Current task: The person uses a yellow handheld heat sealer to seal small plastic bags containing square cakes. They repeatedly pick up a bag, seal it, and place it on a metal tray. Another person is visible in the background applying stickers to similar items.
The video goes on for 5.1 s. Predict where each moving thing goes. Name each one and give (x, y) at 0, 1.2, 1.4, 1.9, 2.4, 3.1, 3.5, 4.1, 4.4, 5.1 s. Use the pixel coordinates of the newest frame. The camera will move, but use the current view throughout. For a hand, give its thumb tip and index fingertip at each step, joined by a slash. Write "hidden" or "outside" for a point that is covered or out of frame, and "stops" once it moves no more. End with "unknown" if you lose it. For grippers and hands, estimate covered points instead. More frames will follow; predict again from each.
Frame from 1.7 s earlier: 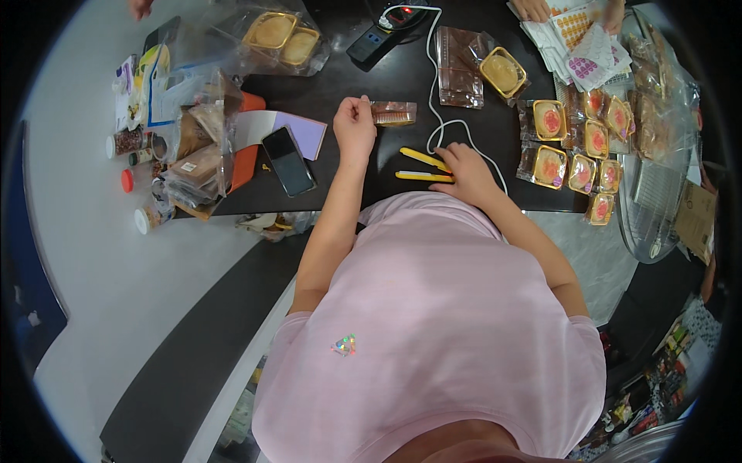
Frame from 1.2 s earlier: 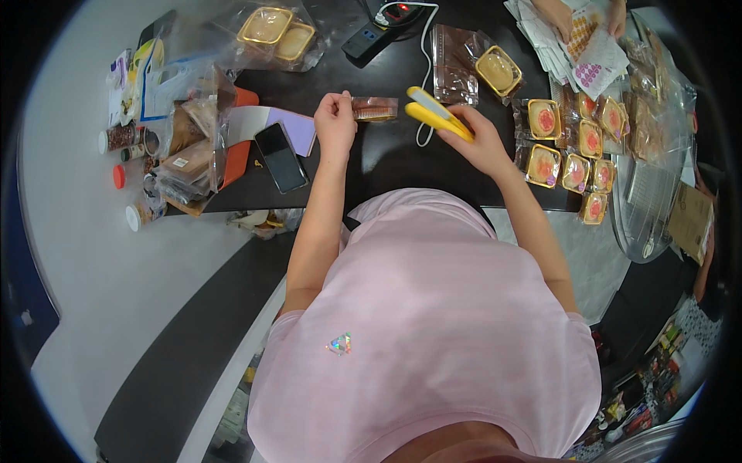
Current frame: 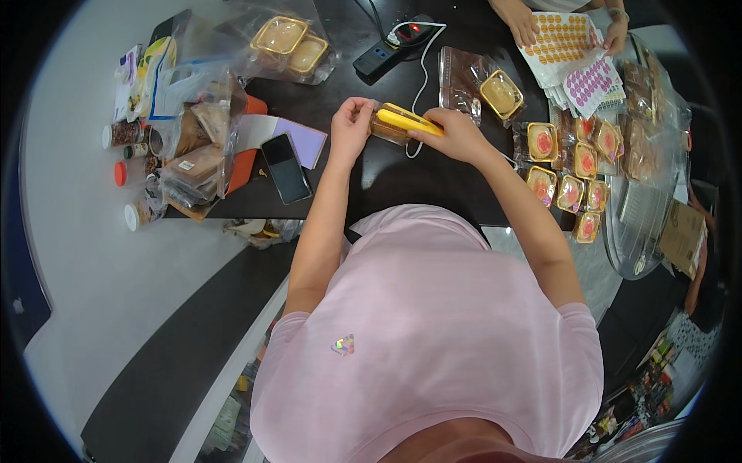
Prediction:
yellow handheld heat sealer: (413, 122) (414, 103) (424, 99) (407, 135) (395, 126) (401, 119) (402, 116) (425, 93) (427, 101) (429, 141)
square cake in small wrapper: (390, 130) (385, 119) (381, 117) (374, 138) (375, 139) (379, 127) (379, 123) (386, 151) (397, 169) (401, 154)
left hand: (371, 103)/(374, 105) (389, 139)/(380, 117) (365, 124)/(366, 116) (361, 127)/(366, 124) (355, 117)/(360, 116) (398, 142)/(359, 109) (399, 134)/(363, 107) (384, 158)/(373, 104) (374, 157)/(394, 122) (384, 135)/(385, 131)
right hand: (414, 135)/(427, 127) (394, 112)/(394, 117) (415, 101)/(415, 113) (412, 153)/(423, 130) (398, 141)/(413, 128) (400, 132)/(418, 129) (400, 128)/(419, 127) (411, 118)/(407, 106) (408, 126)/(405, 126) (430, 153)/(442, 143)

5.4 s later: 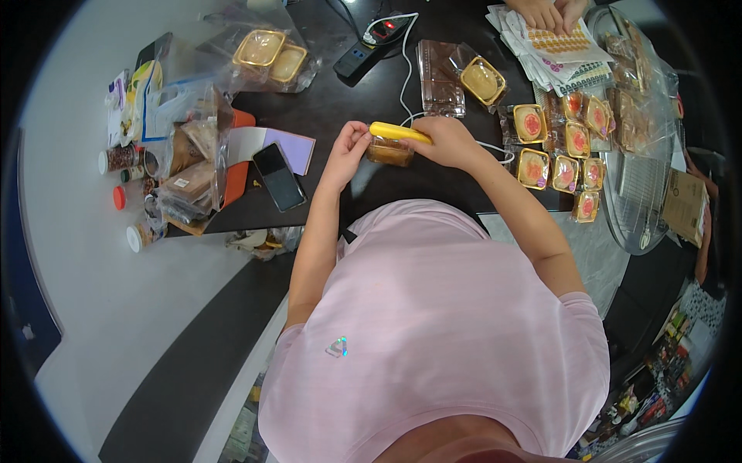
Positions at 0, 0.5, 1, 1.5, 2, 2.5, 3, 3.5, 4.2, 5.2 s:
yellow handheld heat sealer: (403, 134) (406, 132) (400, 127) (399, 128) (412, 169) (418, 173) stops
square cake in small wrapper: (390, 150) (392, 153) (387, 153) (386, 153) (324, 137) (319, 106) (313, 109) stops
square cake in small wrapper: (482, 80) (482, 80) (482, 80) (482, 80) (482, 80) (475, 75) (389, 125) (379, 129) stops
left hand: (367, 132)/(370, 131) (380, 121)/(389, 126) (375, 115)/(383, 122) (373, 123)/(379, 123) (295, 122)/(299, 119) (331, 102)/(312, 88) (371, 108)/(373, 97) (354, 122)/(343, 105) (350, 120)/(350, 124) (351, 115)/(355, 121)
right hand: (404, 145)/(420, 138) (404, 142)/(417, 141) (398, 136)/(409, 137) (400, 137)/(411, 139) (417, 182)/(433, 168) (467, 95)/(486, 55) (406, 113)/(411, 94) (392, 111)/(390, 100) (398, 121)/(399, 120) (399, 120)/(400, 120)

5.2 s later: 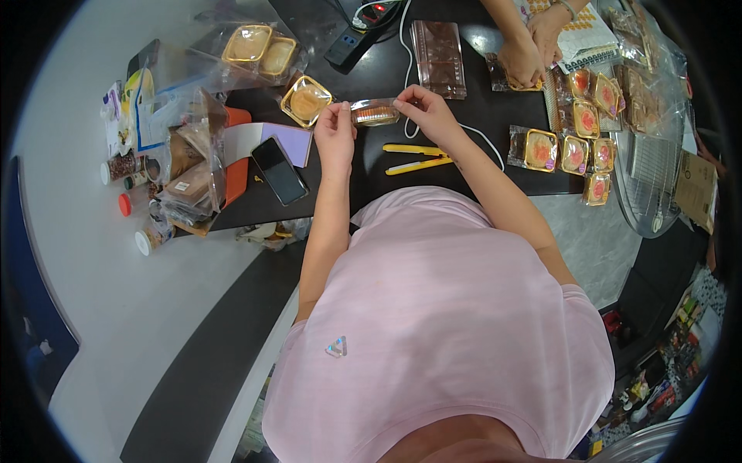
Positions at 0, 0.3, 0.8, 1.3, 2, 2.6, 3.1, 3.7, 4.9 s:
yellow handheld heat sealer: (421, 157) (421, 157) (421, 157) (429, 119) (389, 108) (413, 80) (401, 90) (412, 93) (407, 119)
square cake in small wrapper: (374, 113) (372, 112) (375, 116) (370, 117) (374, 116) (382, 117) (377, 113) (384, 126) (395, 130)
left hand: (345, 103)/(350, 110) (343, 103)/(346, 110) (345, 107)/(349, 113) (342, 108)/(346, 113) (352, 96)/(354, 99) (359, 105)/(364, 106) (383, 129)/(373, 109) (367, 118)/(369, 113) (383, 111)/(388, 107)
right hand: (396, 105)/(397, 105) (394, 104)/(395, 103) (407, 124)/(414, 119) (431, 137)/(431, 119) (391, 117)/(406, 111) (404, 94)/(412, 97) (382, 107)/(383, 109) (404, 116)/(408, 108) (414, 131)/(429, 123)

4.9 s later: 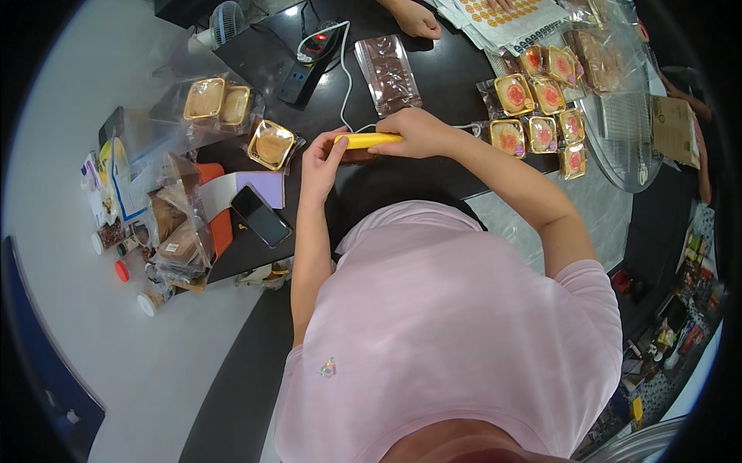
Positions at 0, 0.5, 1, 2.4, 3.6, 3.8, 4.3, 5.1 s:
yellow handheld heat sealer: (371, 140) (372, 142) (369, 130) (386, 145) (370, 159) (363, 166) (352, 170) (362, 143)
square cake in small wrapper: (359, 155) (358, 154) (351, 136) (363, 171) (363, 183) (356, 191) (340, 193) (328, 196)
left hand: (344, 139)/(348, 134) (345, 135)/(351, 133) (373, 161)/(322, 118) (341, 148)/(345, 143) (349, 156)/(355, 157) (342, 162)/(349, 165) (328, 160)/(336, 162) (320, 172)/(326, 169)
right hand: (377, 153)/(391, 141) (375, 149)/(392, 146) (368, 132)/(382, 153) (394, 156)/(402, 139) (375, 165)/(388, 160) (368, 173)/(382, 168) (353, 177)/(368, 175) (358, 158)/(375, 151)

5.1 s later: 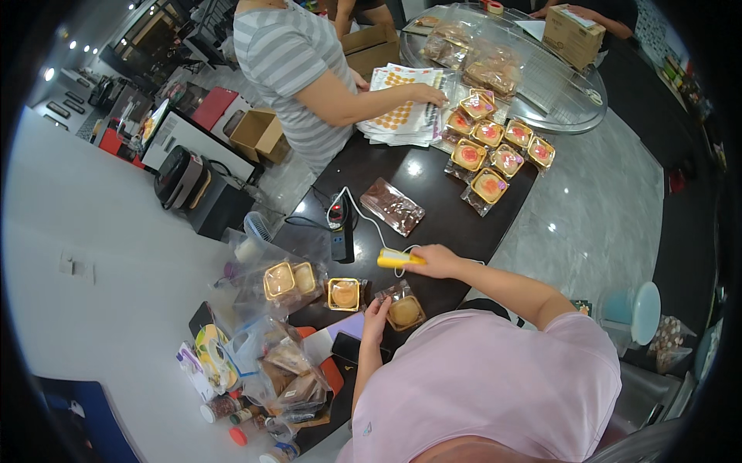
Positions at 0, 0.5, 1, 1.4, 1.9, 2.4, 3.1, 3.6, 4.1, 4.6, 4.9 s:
yellow handheld heat sealer: (402, 259) (440, 212) (444, 219) stops
square cake in small wrapper: (343, 294) (343, 294) (343, 294) (343, 294) (343, 294) (343, 294) (351, 295) (375, 301) (403, 307) stops
square cake in small wrapper: (402, 310) (398, 299) (392, 271) (388, 269) (372, 251) (194, 269) (399, 260) stops
large clear plastic bag: (282, 278) (282, 278) (282, 278) (282, 278) (282, 278) (277, 281) (296, 273) (353, 299) (360, 289) (355, 294) (372, 300)
square cake in small wrapper: (278, 280) (278, 280) (278, 280) (278, 280) (278, 280) (278, 278) (298, 271) (344, 297) (350, 296) (382, 294) (410, 307)
square cake in small wrapper: (304, 278) (304, 278) (304, 278) (304, 278) (304, 278) (303, 276) (340, 279) (369, 280) (374, 283) (366, 285) (362, 286)
square cake in small wrapper: hidden hidden hidden hidden hidden (251, 292) (269, 291) (313, 326) stops
left hand: (388, 299)/(391, 296) (378, 296)/(380, 293) (367, 277)/(368, 272) (366, 281)/(370, 283) (293, 300)/(285, 298) (242, 300)/(240, 296) (310, 290)/(307, 291) (379, 312)/(376, 311) (308, 334)/(299, 315) (308, 345)/(292, 321) (328, 348)/(314, 322)
right hand: (405, 270)/(415, 261) (434, 220)/(453, 217) (396, 284)/(388, 252) (396, 290)/(384, 249) (375, 246)/(369, 240) (193, 255)/(191, 230) (358, 304)/(351, 270) (411, 300)/(399, 272) (348, 287)/(352, 285) (357, 295)/(356, 294) (379, 308)/(385, 305)

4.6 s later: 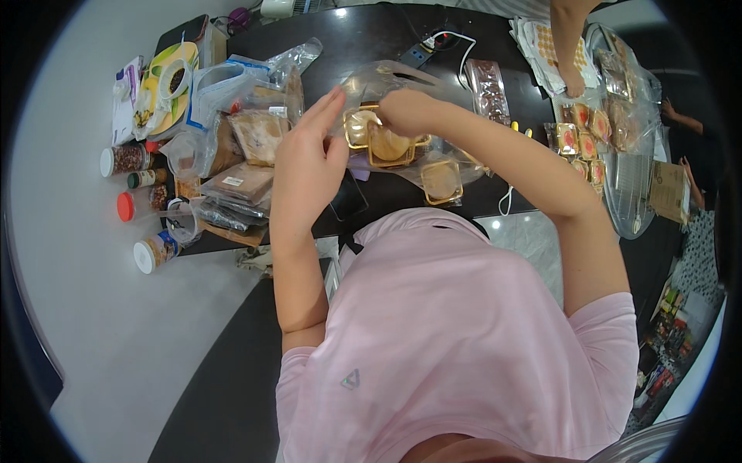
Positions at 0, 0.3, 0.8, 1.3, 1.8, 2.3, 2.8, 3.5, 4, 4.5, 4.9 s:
square cake in small wrapper: (441, 182) (441, 182) (441, 182) (441, 182) (441, 182) (441, 182) (442, 189) (443, 197) (560, 169) (368, 156) (384, 165)
large clear plastic bag: (397, 125) (408, 146) (403, 150) (414, 155) (404, 150) (408, 155) (405, 173) (397, 174) (404, 168) (399, 160) (406, 175)
square cake in small wrapper: (391, 145) (407, 179) (398, 169) (401, 177) (431, 166) (431, 168) (425, 175) (418, 185) (420, 187) (425, 189) (429, 190)
square cake in small wrapper: (410, 127) (406, 123) (411, 136) (413, 141) (414, 148) (416, 157) (425, 159) (416, 153) (419, 153) (424, 156) (429, 158)
square cake in small wrapper: (361, 127) (366, 126) (373, 122) (374, 128) (364, 130) (381, 146) (385, 185) (400, 175) (394, 179) (402, 191) (408, 200)
left hand: (333, 138)/(341, 94) (359, 162)/(371, 118) (351, 163)/(363, 116) (345, 165)/(357, 115) (320, 163)/(330, 115) (346, 171)/(360, 121) (343, 203)/(353, 144) (340, 237)/(351, 184) (352, 221)/(365, 162) (350, 210)/(348, 148) (352, 230)/(366, 172)
right hand: (394, 128)/(391, 125) (407, 160)/(411, 161) (412, 122)/(412, 122) (402, 152)/(396, 142) (387, 150)/(388, 147) (380, 127)/(381, 117) (410, 213)/(396, 197) (455, 186)/(451, 178) (615, 181)/(608, 162) (381, 155)/(377, 146) (411, 173)/(392, 163)

